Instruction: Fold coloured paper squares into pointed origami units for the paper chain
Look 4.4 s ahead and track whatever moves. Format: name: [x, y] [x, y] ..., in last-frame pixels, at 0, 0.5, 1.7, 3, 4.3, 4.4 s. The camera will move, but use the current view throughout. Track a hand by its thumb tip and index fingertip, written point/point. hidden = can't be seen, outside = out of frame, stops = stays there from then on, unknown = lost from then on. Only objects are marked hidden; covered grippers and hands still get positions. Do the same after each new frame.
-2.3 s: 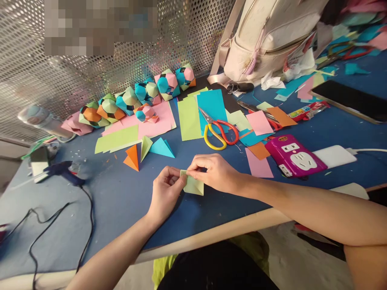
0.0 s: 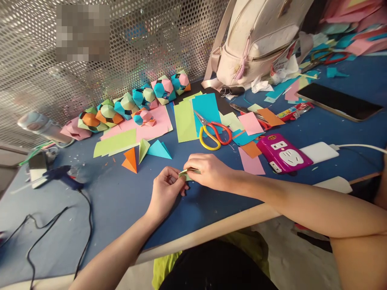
light green paper square: [187, 174] [180, 166] [187, 173] [183, 178] [182, 174] [183, 174]
left hand: [188, 174]/[179, 181] [182, 171]/[172, 177] [182, 174]/[182, 171] [183, 171]/[182, 176] [178, 171]/[178, 169] [178, 171]/[179, 169]
right hand: [187, 170]/[186, 175] [181, 170]/[181, 160] [188, 174]/[189, 172] [186, 168]/[186, 173] stops

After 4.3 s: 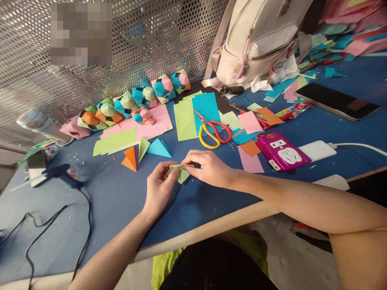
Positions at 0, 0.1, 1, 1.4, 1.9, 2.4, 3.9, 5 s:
left hand: [178, 169]/[178, 167] [177, 169]/[178, 167] [173, 168]/[179, 165] [175, 168]/[179, 167] [180, 169]/[182, 168] [180, 169]/[179, 170] [180, 168]/[183, 173] [182, 169]/[182, 166]
right hand: [183, 166]/[184, 170] [182, 166]/[185, 170] [185, 164]/[185, 170] [182, 166]/[184, 170] [185, 164]/[186, 169] [188, 162]/[192, 166] [186, 164]/[191, 173] [186, 163]/[192, 173]

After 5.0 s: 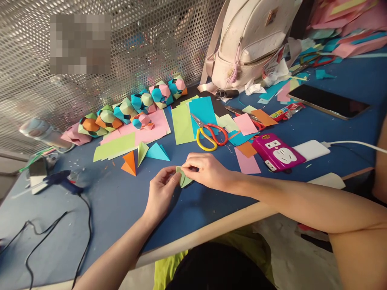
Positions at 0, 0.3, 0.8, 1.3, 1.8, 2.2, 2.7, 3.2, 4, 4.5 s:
light green paper square: [184, 177] [175, 173] [180, 177] [177, 176] [174, 173] [177, 175] [177, 178] [174, 176] [178, 171] [182, 176]
left hand: [180, 172]/[180, 169] [173, 169]/[173, 173] [179, 173]/[176, 174] [178, 176]/[175, 175] [175, 171]/[174, 170] [177, 175]/[176, 173] [177, 178]/[178, 175] [175, 175]/[175, 173] [180, 175]/[176, 170] [182, 176]/[181, 173]
right hand: [184, 166]/[190, 176] [181, 170]/[183, 170] [187, 168]/[190, 175] [183, 170]/[189, 178] [183, 171]/[189, 176] [181, 171]/[190, 177] [180, 173]/[190, 179] [180, 176]/[190, 181] [182, 168]/[191, 173] [185, 173]/[191, 176]

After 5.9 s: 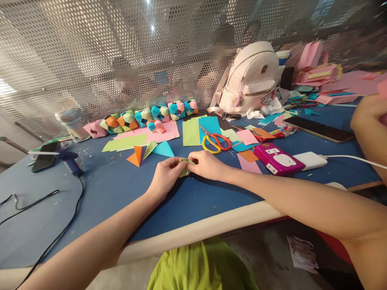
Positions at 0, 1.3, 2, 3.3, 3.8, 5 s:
light green paper square: [184, 167] [186, 153] [185, 144] [181, 145] stops
creased blue paper square: [164, 149] [164, 149] [164, 152] [189, 161] [190, 164] [189, 171]
left hand: [188, 162]/[190, 164] [159, 152]/[165, 140] [154, 155]/[158, 153] [186, 164]/[188, 160] [180, 164]/[183, 160] [176, 168]/[178, 170]
right hand: [187, 165]/[195, 168] [191, 150]/[198, 157] [195, 136]/[195, 142] [194, 155]/[189, 150] [198, 160]/[196, 160] [196, 165]/[194, 170]

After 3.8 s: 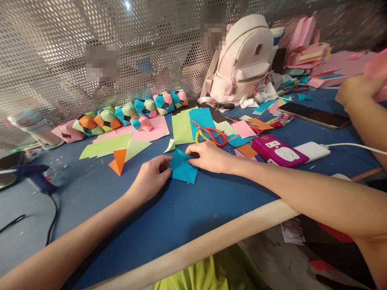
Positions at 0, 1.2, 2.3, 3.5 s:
creased blue paper square: [183, 166] [182, 175] stops
left hand: [171, 168]/[175, 162] [168, 174]/[170, 175] [168, 174]/[172, 173] [167, 175]/[173, 173]
right hand: [192, 160]/[189, 162] [191, 168]/[188, 173] [193, 169]/[192, 176] [195, 171]/[194, 177]

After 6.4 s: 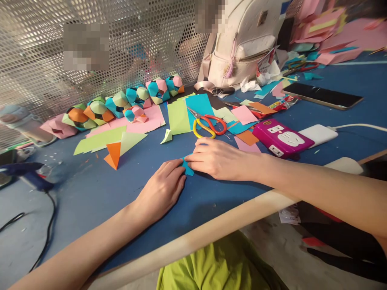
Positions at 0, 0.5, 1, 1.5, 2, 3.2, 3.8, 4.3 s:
creased blue paper square: [187, 167] [188, 166] [191, 161] [192, 161] [192, 160] [188, 140] [190, 151] [189, 157]
left hand: [185, 178]/[190, 173] [186, 176]/[186, 175] [182, 178]/[172, 174] [178, 167]/[178, 159] [178, 167]/[178, 161] [186, 144]/[176, 143] [177, 152]/[175, 152] [170, 158]/[176, 158]
right hand: [194, 163]/[193, 170] [196, 160]/[193, 162] [210, 148]/[208, 152] [211, 143]/[201, 150] [216, 137]/[207, 143] [201, 140]/[209, 138] [202, 147]/[203, 146] [203, 151]/[197, 153]

